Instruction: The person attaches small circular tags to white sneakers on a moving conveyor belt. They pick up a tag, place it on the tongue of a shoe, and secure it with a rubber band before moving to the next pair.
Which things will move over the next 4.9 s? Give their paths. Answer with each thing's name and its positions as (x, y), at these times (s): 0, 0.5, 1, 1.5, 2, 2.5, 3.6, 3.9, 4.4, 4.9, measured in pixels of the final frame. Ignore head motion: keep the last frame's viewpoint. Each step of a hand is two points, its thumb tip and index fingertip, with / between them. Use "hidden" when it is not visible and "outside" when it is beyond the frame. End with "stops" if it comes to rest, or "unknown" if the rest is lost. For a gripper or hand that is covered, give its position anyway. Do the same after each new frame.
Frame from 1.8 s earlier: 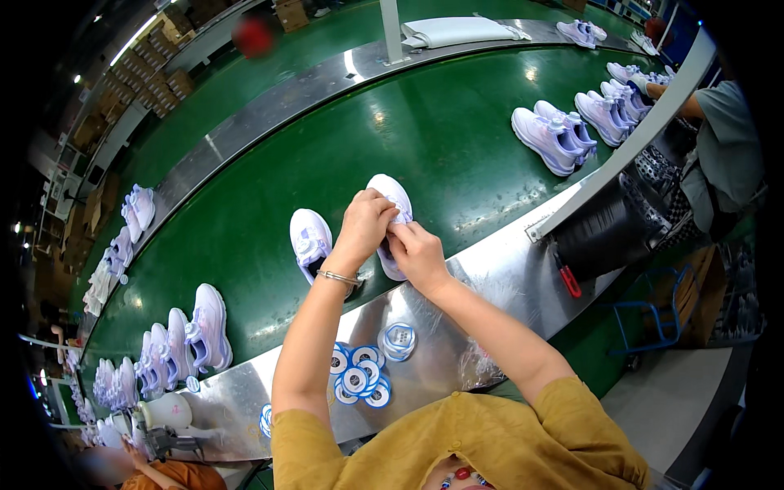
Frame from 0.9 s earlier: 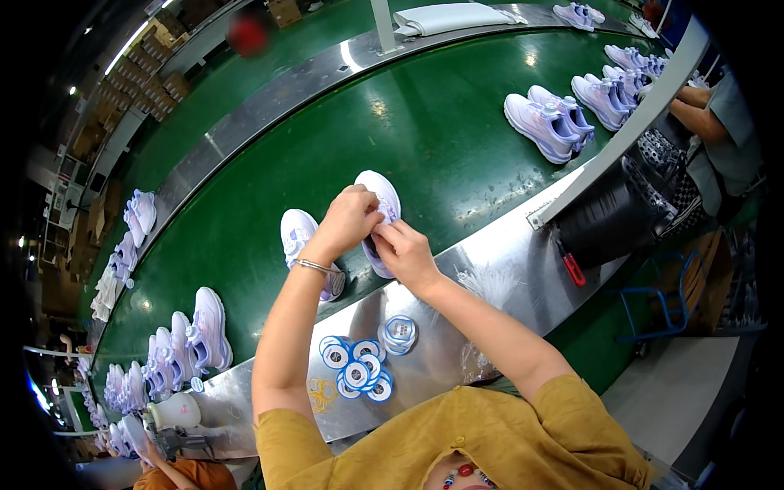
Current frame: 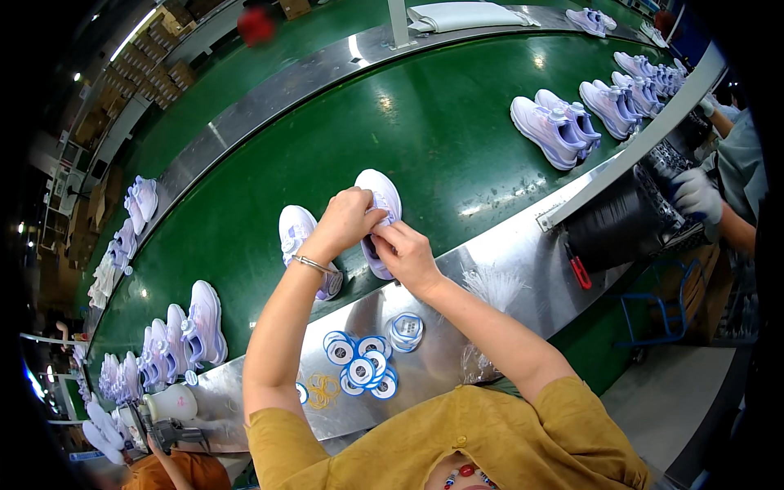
white and lavender sneaker: (382, 218) (378, 224) (381, 234) (372, 224) (367, 226) (307, 253) stops
clear plastic loop fastener: hidden hidden hidden hidden hidden hidden (462, 311) (530, 244) (421, 370) (393, 379)
left hand: (384, 214)/(368, 212) (358, 204)/(351, 205) (364, 254)/(367, 240) (349, 253)/(348, 237) (339, 253)/(337, 234) (330, 253)/(313, 216) (487, 371)/(479, 346) (491, 364)/(480, 339) (313, 387)/(310, 378) (352, 366)/(345, 354)
right hand: (378, 238)/(374, 230) (376, 240)/(371, 230) (358, 232)/(364, 217) (354, 216)/(351, 209) (347, 224)/(339, 212) (348, 197)/(348, 184) (466, 306)/(478, 305) (529, 250)/(539, 257) (421, 374)/(428, 374) (403, 392)/(396, 379)

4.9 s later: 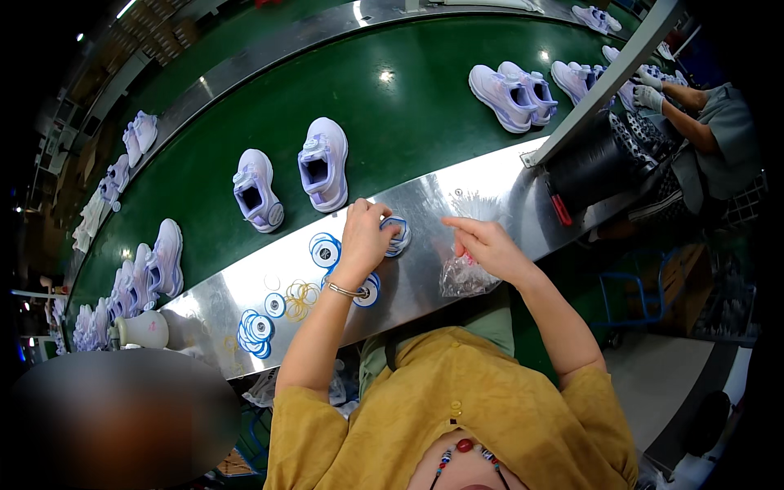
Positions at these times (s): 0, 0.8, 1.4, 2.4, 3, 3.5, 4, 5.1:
round silver-blue tag: (392, 230) (417, 222) (427, 220) (381, 313) (378, 306) (385, 309) (399, 287) hidden
round blue-rimmed white tag: hidden hidden hidden (318, 285) (322, 285) (319, 287) (373, 260) (564, 162)
clear plastic loop fastener: (446, 224) (440, 217) (434, 209) (365, 292) (364, 292) (370, 289) (384, 261) (573, 163)
left hand: (394, 228)/(388, 215) (412, 216)/(410, 225) (400, 230)/(398, 232) (332, 295)/(328, 295) (321, 284)/(311, 285) (316, 284)/(317, 286) (366, 259)/(368, 260) (557, 157)/(551, 156)
right hand: (458, 235)/(446, 228) (445, 219)/(450, 223) (439, 213)/(436, 215) (372, 301)/(379, 302) (370, 293)/(377, 295) (377, 294)/(387, 296) (389, 265)/(400, 274) (581, 162)/(576, 178)

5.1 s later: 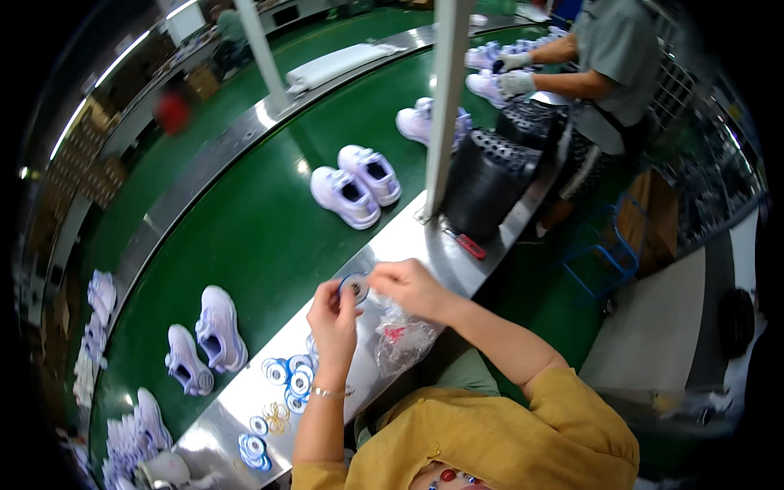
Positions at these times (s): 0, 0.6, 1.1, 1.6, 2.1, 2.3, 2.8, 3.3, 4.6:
round silver-blue tag: hidden (379, 258) (374, 248) (363, 221) (355, 217) (352, 215) (345, 211) (334, 211) (311, 223)
round blue-rimmed white tag: (354, 289) (352, 238) (357, 237) (363, 220) (355, 215) (352, 214) (345, 210) (333, 210) (310, 222)
clear plastic loop fastener: (368, 282) (362, 239) (357, 230) (355, 216) (363, 193) (359, 192) (336, 197) (329, 197) (308, 211)
left hand: (349, 286)/(349, 284) (349, 238)/(349, 236) (349, 229)/(354, 231) (353, 216)/(355, 220) (345, 201)/(347, 205) (342, 201)/(345, 204) (317, 208)/(320, 208) (329, 202)/(331, 203) (309, 221)/(303, 198)
right hand: (371, 279)/(379, 289) (364, 239)/(373, 252) (362, 232)/(370, 242) (361, 226)/(358, 219) (375, 199)/(374, 196) (368, 201)/(366, 198) (348, 197)/(341, 193) (333, 194)/(331, 194) (311, 213)/(311, 213)

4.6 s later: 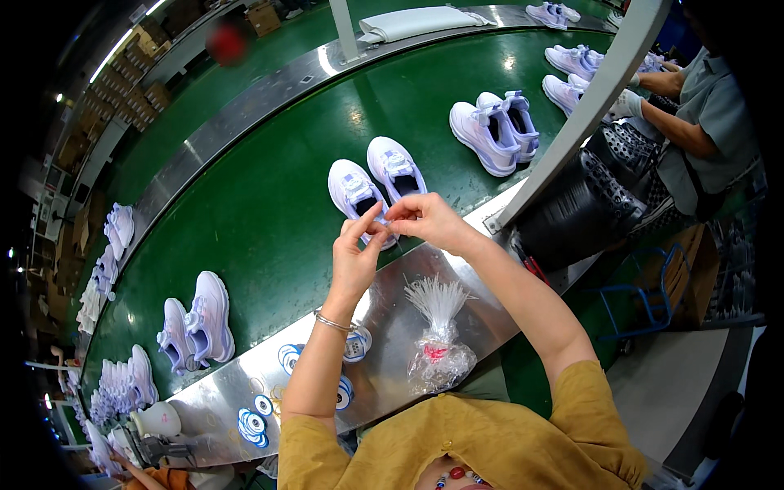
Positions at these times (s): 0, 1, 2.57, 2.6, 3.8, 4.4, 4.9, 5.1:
round silver-blue tag: (387, 241) (321, 325) stops
round blue-rimmed white tag: (387, 241) (321, 325) stops
round silver-blue tag: hidden (352, 383) (321, 418) (320, 419) (323, 459) (313, 456) (321, 459) (337, 458)
round blue-rimmed white tag: hidden hidden hidden hidden (283, 439) (278, 432) (291, 450) (309, 450)
clear plastic loop fastener: hidden (404, 315) (325, 425) (324, 426) (308, 457) (298, 453) (299, 461) (321, 456)
left hand: (384, 236)/(382, 203) (443, 384)/(438, 366) (312, 423)/(315, 418) (312, 424)/(315, 419) (284, 443)/(280, 441) (279, 435)/(279, 437) (288, 453)/(288, 447) (307, 453)/(304, 447)
right hand: (390, 227)/(389, 226) (402, 312)/(413, 307) (329, 428)/(334, 425) (327, 429)/(333, 425) (316, 462)/(321, 459) (304, 457)/(310, 455) (303, 465)/(309, 463) (323, 458)/(329, 455)

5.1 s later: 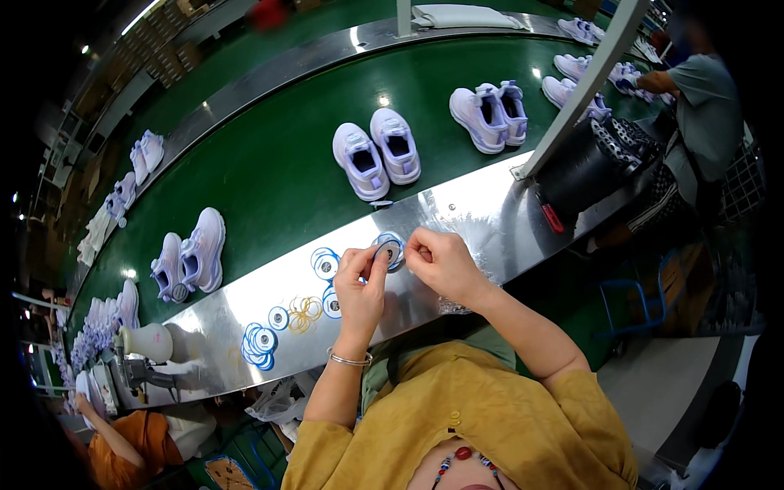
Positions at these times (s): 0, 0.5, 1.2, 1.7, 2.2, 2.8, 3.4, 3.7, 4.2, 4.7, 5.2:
white and lavender sneaker: (478, 119) (478, 119) (497, 110) (494, 109) (484, 106) (481, 95) (474, 97) (460, 99) stops
round silver-blue tag: (418, 263) (478, 239) (550, 178) hidden hidden hidden (495, 130) (488, 127) (482, 131) (477, 134) (471, 135)
round blue-rimmed white tag: (388, 252) (477, 235) (550, 178) hidden hidden hidden (495, 130) (488, 127) (482, 131) (477, 134) (471, 135)
clear plastic loop fastener: (405, 251) (491, 218) (554, 163) (540, 143) (518, 123) (497, 104) (492, 111) (486, 109) (478, 109) (472, 113) hidden
left hand: (386, 255)/(383, 249) (482, 217)/(484, 219) (523, 116)/(527, 104) (491, 134)/(486, 127) (495, 128)/(496, 131) (488, 104)/(487, 106) (488, 112)/(488, 114) (477, 110)/(479, 108) (476, 117)/(476, 101) (473, 116)/(468, 101) (436, 93)/(426, 73)
right hand: (408, 252)/(415, 250) (500, 222)/(502, 221) (558, 166)/(557, 169) (543, 146)/(544, 149) (522, 136)/(522, 135) (509, 110)/(504, 108) (496, 104)/(494, 106) (493, 105)/(491, 107) (481, 112)/(480, 115) (475, 115)/(475, 116) (463, 98)/(464, 94)

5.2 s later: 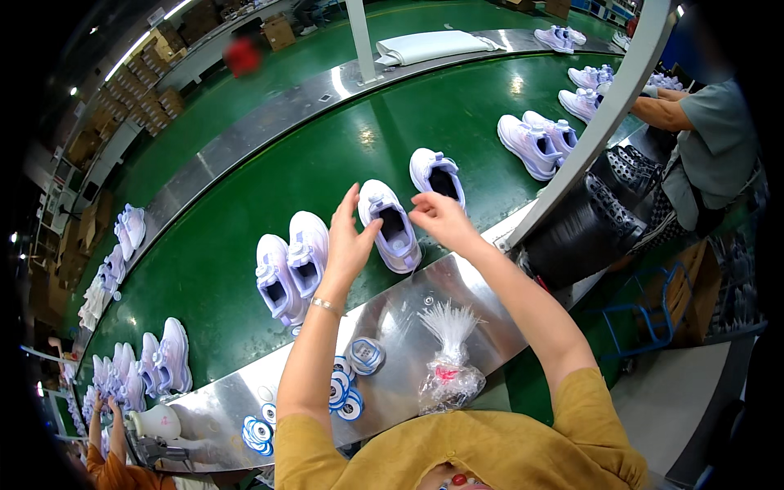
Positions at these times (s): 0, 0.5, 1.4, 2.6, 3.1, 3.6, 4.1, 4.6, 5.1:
white and lavender sneaker: (390, 227) (383, 223) (372, 227) (364, 228) (359, 227) (346, 230) (338, 234) (313, 252) (303, 252)
round silver-blue tag: (389, 280) (353, 295) stops
round blue-rimmed white tag: (389, 280) (353, 295) stops
left hand: (374, 220)/(359, 191) (376, 227)/(372, 189) (379, 217)/(377, 212) (366, 219)/(361, 212) (359, 221)/(351, 209) (322, 202)/(321, 197) (341, 231)/(329, 223) (304, 266)/(302, 253) (297, 271)/(296, 258)
right hand: (409, 219)/(411, 207) (407, 218)/(398, 208) (379, 243)/(379, 242) (365, 247)/(361, 242) (358, 248)/(359, 245) (347, 252)/(348, 251) (335, 256)/(338, 255) (314, 233)/(322, 225) (294, 248)/(302, 237)

